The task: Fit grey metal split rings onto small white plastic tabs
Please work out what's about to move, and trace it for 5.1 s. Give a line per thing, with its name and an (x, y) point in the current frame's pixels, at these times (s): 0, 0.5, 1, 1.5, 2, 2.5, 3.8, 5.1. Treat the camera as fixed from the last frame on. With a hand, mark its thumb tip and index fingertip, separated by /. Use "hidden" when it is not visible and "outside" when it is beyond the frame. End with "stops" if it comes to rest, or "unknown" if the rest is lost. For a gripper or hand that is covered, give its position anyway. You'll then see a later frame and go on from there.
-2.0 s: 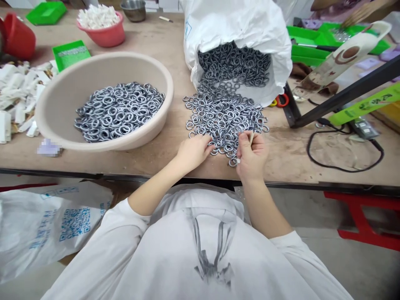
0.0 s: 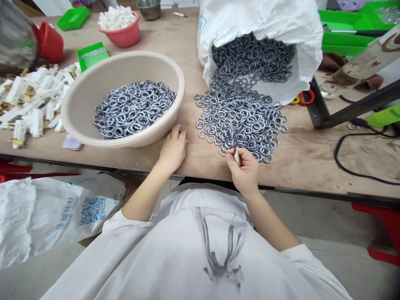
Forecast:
small white-handled blade tool: (238, 157) (235, 158) (244, 156) (247, 147) (235, 131) (232, 128) (231, 131) (229, 132)
grey metal ring: (225, 153) (225, 155) (231, 155) (237, 144) (224, 132) (224, 128) (222, 132) (222, 131)
left hand: (186, 141)/(187, 133) (224, 156)/(224, 155) (232, 151)/(227, 158) (240, 142)/(231, 154) (233, 130)/(225, 142) (234, 127)/(220, 140) stops
right hand: (227, 155)/(226, 153) (221, 158)/(221, 157) (233, 153)/(232, 162) (235, 147)/(235, 142) (223, 135)/(227, 130) (222, 132)/(225, 131) (220, 135)/(224, 132) (219, 136)/(223, 133)

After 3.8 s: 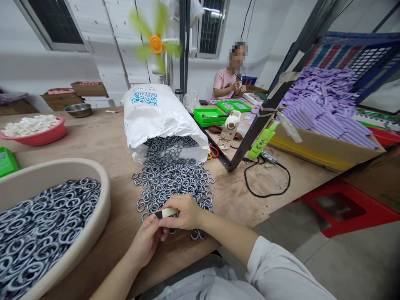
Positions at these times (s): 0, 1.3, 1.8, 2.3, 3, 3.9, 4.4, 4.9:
small white-handled blade tool: (168, 212) (167, 212) (167, 212) (167, 212) (186, 176) (170, 208) (169, 209) (166, 204)
left hand: (166, 216)/(162, 226) (165, 216)/(163, 227) (165, 216)/(163, 226) (165, 216)/(162, 226) (177, 237)/(172, 246) (166, 215)/(165, 223) (164, 212)/(165, 220) (165, 206)/(164, 214)
right hand: (156, 225)/(164, 214) (155, 226)/(163, 214) (157, 225)/(164, 214) (156, 224)/(163, 214) (182, 177)/(184, 182) (160, 222)/(160, 206) (158, 227)/(158, 210) (159, 211)/(162, 206)

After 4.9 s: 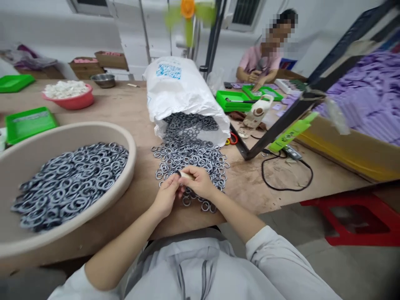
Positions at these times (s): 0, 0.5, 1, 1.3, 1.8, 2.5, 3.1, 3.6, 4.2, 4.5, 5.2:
small white-handled blade tool: (185, 175) (182, 180) (181, 179) (194, 161) (179, 162) (180, 164) (177, 170) (191, 153) (183, 164) stops
handful of grey metal rings: hidden (176, 183) (174, 183) (172, 178) (164, 167) (174, 174) (173, 173) (169, 172) (171, 176) (171, 176) (174, 178)
left hand: (184, 175)/(181, 184) (177, 171)/(176, 181) (178, 173)/(176, 184) (174, 172)/(176, 178) (160, 160)/(164, 160) (180, 165)/(179, 173) (174, 162)/(172, 174) (173, 164)/(175, 171) (174, 163)/(174, 168) (175, 164)/(174, 170) (179, 167)/(175, 175)
right hand: (179, 179)/(180, 177) (177, 184)/(186, 186) (180, 176)/(189, 182) (187, 160)/(192, 164) (179, 164)/(179, 163) (173, 167)/(177, 165) (176, 171)/(183, 177) (185, 155)/(189, 155) (177, 163)/(179, 168) (176, 168)/(173, 170) (173, 168)/(177, 169)

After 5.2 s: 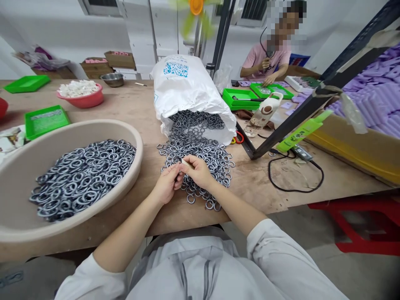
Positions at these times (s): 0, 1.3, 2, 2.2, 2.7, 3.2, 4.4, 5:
small white-handled blade tool: (186, 163) (195, 152) (189, 152) (189, 158) (186, 165) (193, 158) (195, 159) (188, 164)
left hand: (183, 165)/(179, 173) (184, 166)/(181, 177) (178, 165)/(179, 160) (177, 162)/(180, 164) (184, 166)/(181, 173) (180, 163)/(179, 173) (181, 169)/(182, 166) (184, 165)/(181, 172)
right hand: (177, 166)/(181, 167) (188, 155)/(194, 164) (185, 155)/(188, 160) (180, 157)/(184, 164) (176, 172)/(181, 164) (182, 163)/(189, 165) (191, 162)/(196, 161) (179, 164)/(179, 169)

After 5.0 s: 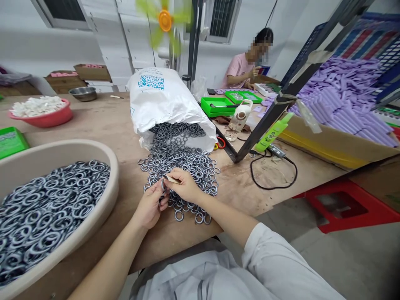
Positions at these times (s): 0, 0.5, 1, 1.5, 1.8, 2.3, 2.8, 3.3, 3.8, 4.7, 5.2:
small white-handled blade tool: (171, 179) (171, 180) (170, 182) (169, 174) (173, 177) (170, 181) (170, 183) (169, 184) (169, 185) (180, 165) (168, 182)
handful of grey metal rings: (162, 193) (161, 195) (161, 195) (156, 190) (159, 192) (164, 198) (161, 200) (161, 201) (159, 194) (152, 190) (159, 192)
left hand: (167, 181)/(165, 188) (166, 181)/(164, 190) (166, 182)/(163, 190) (159, 177)/(158, 186) (165, 181)/(161, 189) (172, 188)/(166, 193) (170, 186)/(166, 194) (169, 184)/(167, 196) (161, 179)/(163, 190) (154, 176)/(158, 179) (160, 178)/(161, 188)
right hand: (161, 181)/(163, 185) (158, 184)/(162, 186) (159, 186)/(161, 182) (160, 181)/(159, 170) (164, 186)/(160, 178) (160, 189)/(166, 187) (160, 189)/(165, 188) (159, 189)/(165, 188) (164, 190)/(174, 193) (175, 168)/(179, 172) (158, 186)/(162, 180)

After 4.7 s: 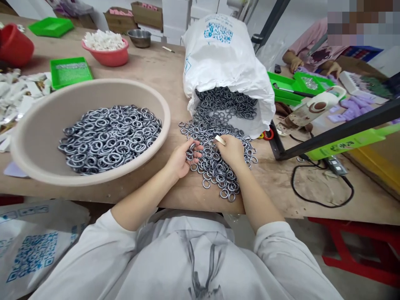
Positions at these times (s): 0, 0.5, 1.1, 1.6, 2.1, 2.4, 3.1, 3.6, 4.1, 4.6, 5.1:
small white-handled blade tool: (219, 139) (210, 149) (215, 147) (213, 146) (215, 148) (213, 148) (215, 143) (207, 149) (214, 146) (216, 146) (205, 153)
handful of grey metal rings: (191, 152) (199, 156) (203, 162) (189, 152) (201, 158) (200, 162) (197, 162) (188, 152) (199, 152) (201, 162) (197, 161)
left hand: (196, 139)/(199, 144) (206, 142)/(201, 153) (212, 149)/(204, 159) (195, 140)/(197, 143) (211, 148)/(206, 154) (211, 150)/(205, 155) (210, 150)/(203, 156) (195, 142)/(196, 142) (212, 153)/(207, 154) (212, 149)/(205, 155) (206, 145)/(203, 152)
right hand: (214, 140)/(216, 146) (202, 149)/(203, 146) (212, 144)/(215, 155) (208, 148)/(212, 154) (207, 146)/(212, 155) (207, 149)/(207, 149) (212, 143)/(214, 153) (206, 150)/(208, 152) (207, 146)/(210, 154) (211, 143)/(206, 147) (200, 155)/(206, 161)

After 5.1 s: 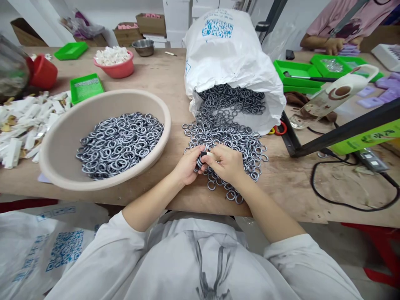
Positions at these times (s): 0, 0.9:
handful of grey metal rings: (200, 163) (194, 156)
left hand: (208, 146)/(205, 153) (200, 143)/(197, 146)
right hand: (202, 157)/(210, 162) (208, 156)/(213, 151)

